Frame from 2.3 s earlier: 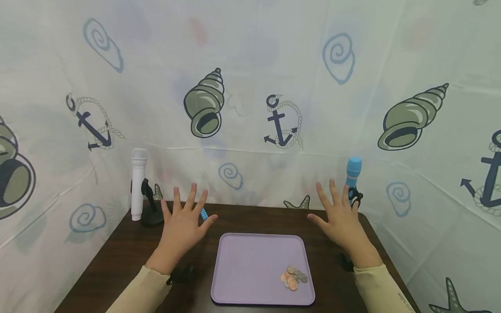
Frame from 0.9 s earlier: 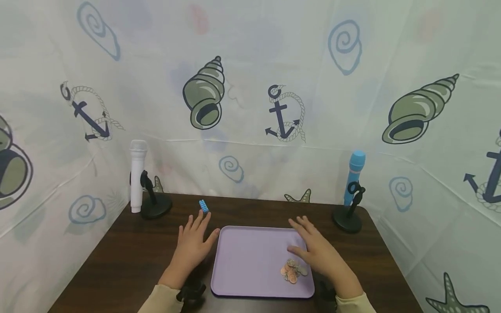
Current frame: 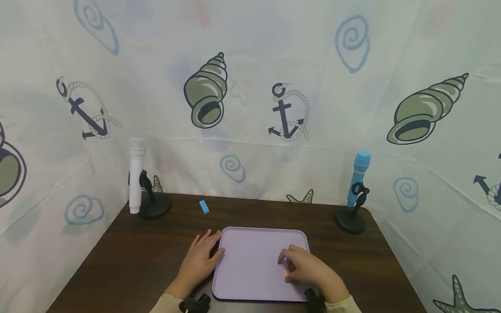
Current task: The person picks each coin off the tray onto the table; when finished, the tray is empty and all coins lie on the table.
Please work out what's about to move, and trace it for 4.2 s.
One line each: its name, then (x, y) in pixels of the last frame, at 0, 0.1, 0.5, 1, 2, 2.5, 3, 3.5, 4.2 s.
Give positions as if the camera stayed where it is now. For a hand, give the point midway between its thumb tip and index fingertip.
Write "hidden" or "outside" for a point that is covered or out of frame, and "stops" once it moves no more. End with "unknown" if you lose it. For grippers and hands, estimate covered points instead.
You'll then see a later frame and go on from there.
silver coin: hidden hidden hidden hidden (304, 243) (322, 235) (319, 237) (321, 232) (321, 232)
right hand: (274, 271) (275, 270) (277, 269) (280, 270) (299, 241) (315, 232) (313, 236) (319, 228) (293, 259)

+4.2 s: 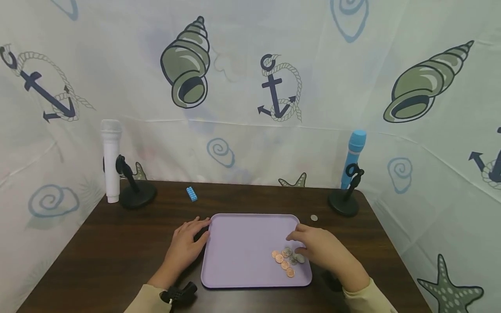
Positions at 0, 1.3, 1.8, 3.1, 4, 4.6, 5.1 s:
silver coin: (288, 251) (331, 209) (325, 214) (322, 219) stops
silver coin: (301, 259) (301, 259) (301, 259) (301, 259) (299, 257) (303, 250) (340, 228)
right hand: (285, 246) (323, 207) (319, 214) (323, 210) (295, 257) (297, 250) (334, 227)

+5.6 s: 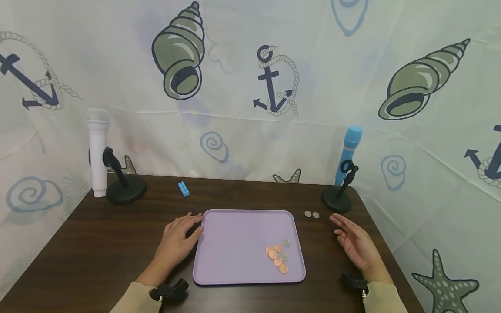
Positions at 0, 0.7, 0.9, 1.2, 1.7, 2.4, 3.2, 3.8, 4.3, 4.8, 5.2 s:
copper coin: (283, 269) (283, 269) (283, 269) (283, 269) (283, 269) (283, 269) (283, 269) hidden hidden hidden (292, 238)
right hand: (332, 217) (326, 220) (325, 220) (325, 219) (325, 220) (323, 218) (276, 258) (270, 261) (271, 265) (274, 260) (287, 240)

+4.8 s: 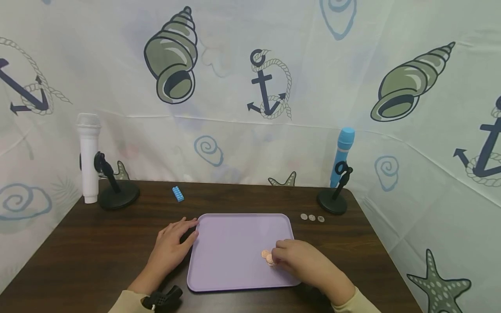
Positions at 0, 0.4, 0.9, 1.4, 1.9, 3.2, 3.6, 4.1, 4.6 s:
copper coin: hidden (289, 241) (323, 217) (332, 218) (329, 221) (324, 222) stops
right hand: (271, 264) (284, 243) (316, 219) (327, 217) (325, 221) (322, 221) (322, 219) (275, 245) (276, 247)

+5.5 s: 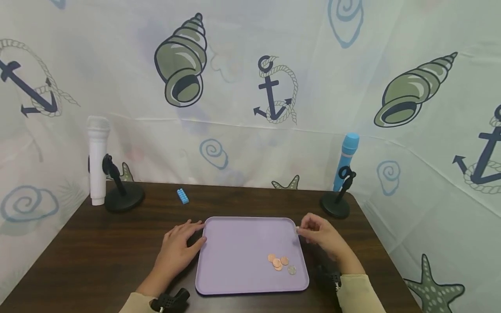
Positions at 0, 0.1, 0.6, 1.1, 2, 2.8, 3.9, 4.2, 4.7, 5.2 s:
silver coin: (298, 229) (311, 225) (336, 227) stops
copper coin: (276, 262) (276, 262) (276, 262) (276, 262) (276, 262) (276, 262) (276, 262) (276, 260) (275, 258) (286, 240)
right hand: (293, 232) (306, 224) (331, 224) (332, 224) (331, 224) (330, 221) (262, 257) (262, 257) (262, 259) (277, 242)

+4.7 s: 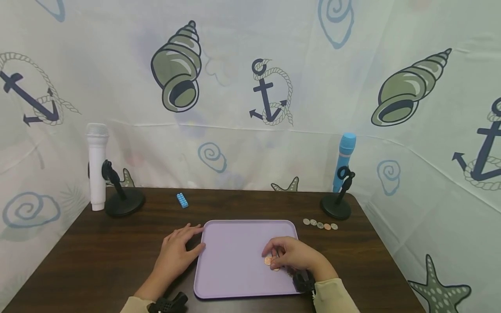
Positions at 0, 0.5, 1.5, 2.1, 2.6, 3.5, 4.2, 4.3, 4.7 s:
copper coin: (274, 260) (284, 242) (305, 229) (305, 230) (306, 232) hidden (306, 231) (306, 231) hidden
copper coin: (284, 263) (284, 263) (284, 263) (284, 263) (284, 263) (284, 263) (283, 262) (283, 262) (299, 233)
right hand: (261, 261) (275, 244) (299, 225) (297, 230) (302, 226) (281, 234) (277, 262) (277, 261) (292, 233)

